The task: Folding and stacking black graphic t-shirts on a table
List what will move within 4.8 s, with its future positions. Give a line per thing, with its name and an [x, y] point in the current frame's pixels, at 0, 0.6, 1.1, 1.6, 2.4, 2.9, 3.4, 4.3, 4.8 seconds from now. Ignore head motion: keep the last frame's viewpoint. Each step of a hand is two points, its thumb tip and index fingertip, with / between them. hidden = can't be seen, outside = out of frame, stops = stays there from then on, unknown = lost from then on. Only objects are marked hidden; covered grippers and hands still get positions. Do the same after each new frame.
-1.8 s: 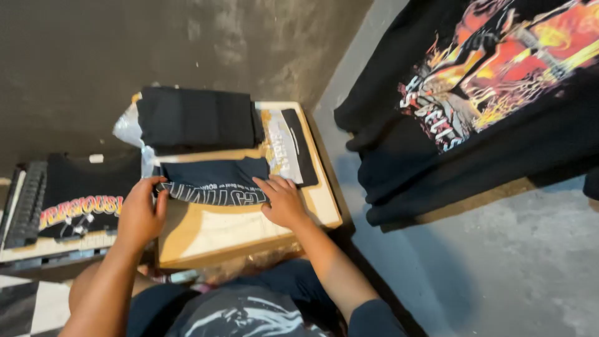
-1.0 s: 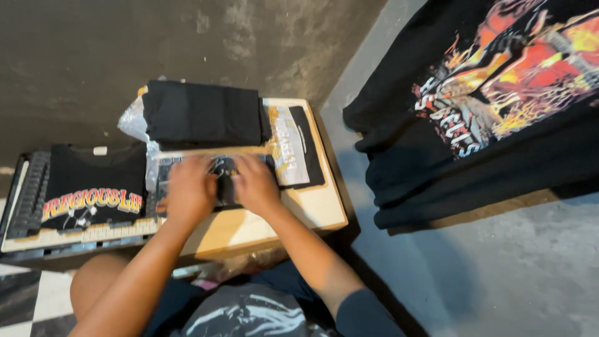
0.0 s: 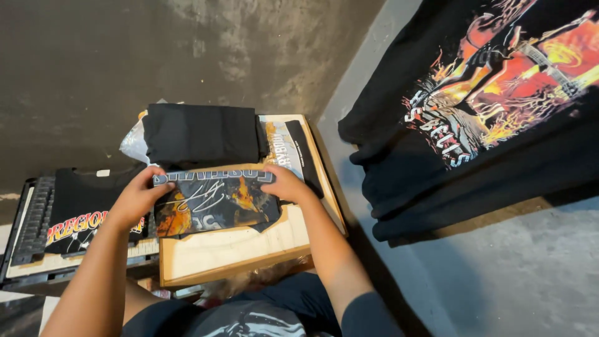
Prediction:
dark t-shirt with orange graphic and festival lettering: [217, 201] [224, 199] [224, 203] [225, 205] [222, 191] [222, 204] [221, 204] [223, 174] [220, 198]
left hand: [173, 187]/[168, 179] [171, 205]/[151, 184] [211, 208]/[193, 185] [194, 238]/[204, 211] [173, 156]/[166, 156] [194, 203]/[188, 200] [216, 213]/[212, 191] [157, 203]/[165, 186] [223, 206]/[230, 184]
right hand: [263, 189]/[263, 174] [277, 185]/[285, 166] [247, 198]/[261, 178] [270, 215]/[260, 203] [265, 150]/[268, 144] [257, 186]/[257, 183] [228, 210]/[230, 186] [291, 178]/[281, 167] [233, 198]/[229, 184]

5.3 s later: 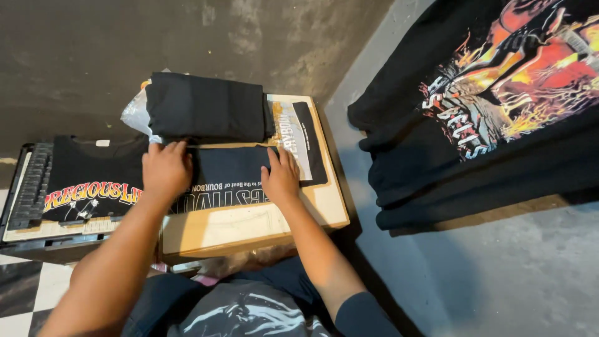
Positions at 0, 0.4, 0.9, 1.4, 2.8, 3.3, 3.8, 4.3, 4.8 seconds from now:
dark t-shirt with orange graphic and festival lettering: [223, 179] [221, 177] [219, 176] [219, 176] [278, 165] [307, 136] [307, 131] [301, 137] [301, 137]
left hand: [191, 156]/[184, 144] [177, 154]/[173, 149] [188, 182]/[184, 163] [205, 214]/[192, 179] [274, 156]/[261, 143] [279, 172]/[273, 156] [215, 143]/[215, 124] [196, 130]/[201, 112] [208, 106]/[200, 79]
right hand: [263, 168]/[269, 149] [260, 173]/[264, 156] [247, 182]/[248, 163] [240, 212]/[238, 174] [279, 172]/[295, 147] [300, 149]/[320, 129] [283, 152]/[284, 137] [224, 173]/[225, 161] [214, 153]/[210, 147]

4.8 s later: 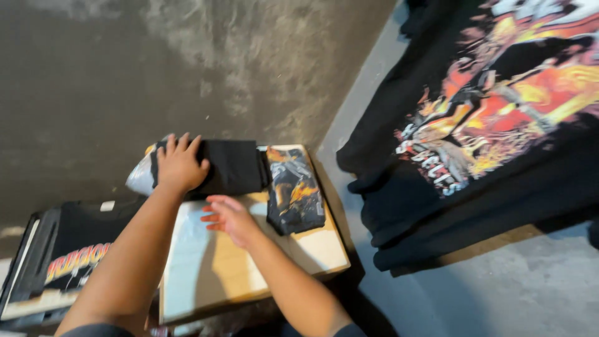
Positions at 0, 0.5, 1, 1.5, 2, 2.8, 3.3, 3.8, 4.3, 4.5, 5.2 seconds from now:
black Keith Haring t-shirt: [210, 167] [213, 175] [246, 212] [218, 240] [215, 243] [217, 244] [219, 234] [224, 224] [214, 221] stops
left hand: [207, 162]/[199, 139] [215, 178]/[202, 162] [213, 244]/[234, 217] [196, 293]/[212, 257] [219, 249]/[202, 226] [212, 279]/[213, 238] [169, 263]/[173, 241] [180, 213]/[167, 195] [223, 247]/[201, 208] [204, 258]/[198, 213] [216, 257]/[218, 218]
right hand: [213, 205]/[210, 200] [234, 182]/[227, 198] [279, 203]/[257, 207] [274, 243]/[279, 228] [231, 242]/[248, 220] [244, 270]/[243, 235] [270, 237]/[265, 223] [257, 202]/[264, 187] [224, 249]/[230, 209] [253, 247]/[239, 214] [252, 245]/[241, 212]

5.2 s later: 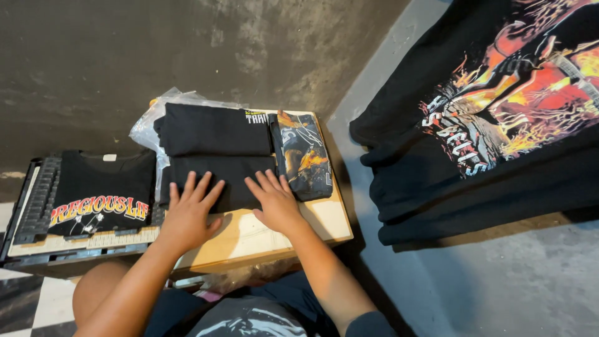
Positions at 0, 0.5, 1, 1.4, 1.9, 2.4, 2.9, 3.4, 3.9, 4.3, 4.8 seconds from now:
black Keith Haring t-shirt: [222, 183] [223, 182] [221, 184] [222, 183] [221, 186] [218, 195] [231, 177] [221, 204] stops
left hand: [220, 222]/[224, 183] [206, 212]/[212, 182] [209, 220]/[211, 184] [218, 191]/[210, 168] [197, 169]/[185, 155] [193, 181]/[194, 168] [185, 194]/[192, 192] [215, 212]/[219, 200] [182, 212]/[166, 203] [180, 207]/[171, 209] [183, 199]/[168, 198]
right hand: [257, 213]/[248, 180] [273, 190]/[262, 180] [274, 204]/[261, 186] [248, 187]/[266, 172] [237, 187]/[246, 169] [242, 200]/[249, 176] [277, 187]/[267, 170] [244, 207]/[245, 184] [266, 203]/[277, 193] [267, 199]/[275, 193] [263, 201]/[276, 188]

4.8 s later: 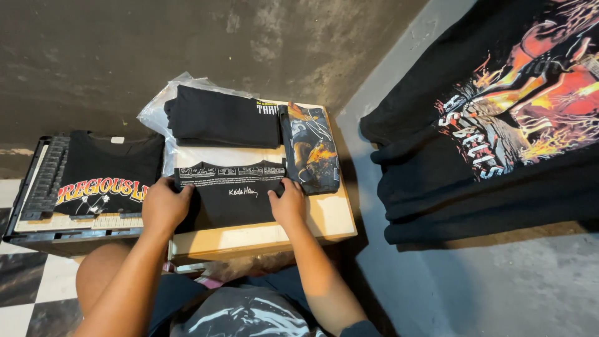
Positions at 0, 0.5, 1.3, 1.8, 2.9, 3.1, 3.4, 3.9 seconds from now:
black Keith Haring t-shirt: [229, 196] [229, 195] [227, 196] [224, 194] [246, 206] [238, 214] [254, 197] [317, 133]
left hand: [190, 186]/[175, 184] [181, 186]/[168, 170] [220, 198]/[208, 174] [219, 233]/[224, 191] [233, 221]/[232, 218] [203, 178]/[225, 193] [252, 186]/[232, 162] [303, 138]/[284, 91]
right hand: [269, 193]/[282, 180] [278, 186]/[283, 173] [247, 196]/[260, 175] [248, 231]/[248, 191] [248, 209]/[245, 206] [253, 219]/[244, 208] [263, 196]/[283, 177] [326, 154]/[349, 125]

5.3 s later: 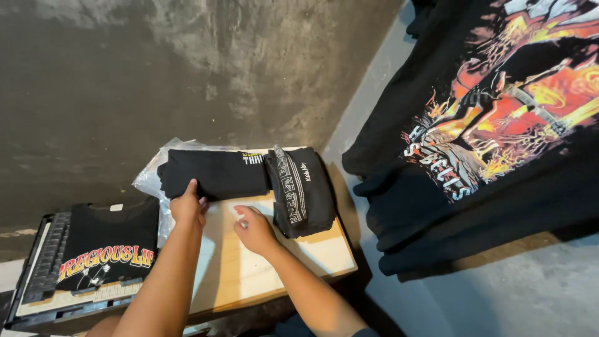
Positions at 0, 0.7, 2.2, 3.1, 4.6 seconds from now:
black t-shirt with white and yellow logo: [214, 174] [215, 219] [218, 240] [214, 239] [219, 234]
left hand: [194, 179]/[189, 191] [177, 235]/[181, 229] [211, 247]/[208, 220] [156, 229]/[148, 208] [195, 217]/[174, 217]
right hand: [238, 224]/[236, 208] [271, 218]/[258, 210] [231, 249]/[236, 223] [278, 215]/[281, 201] [232, 247]/[241, 218]

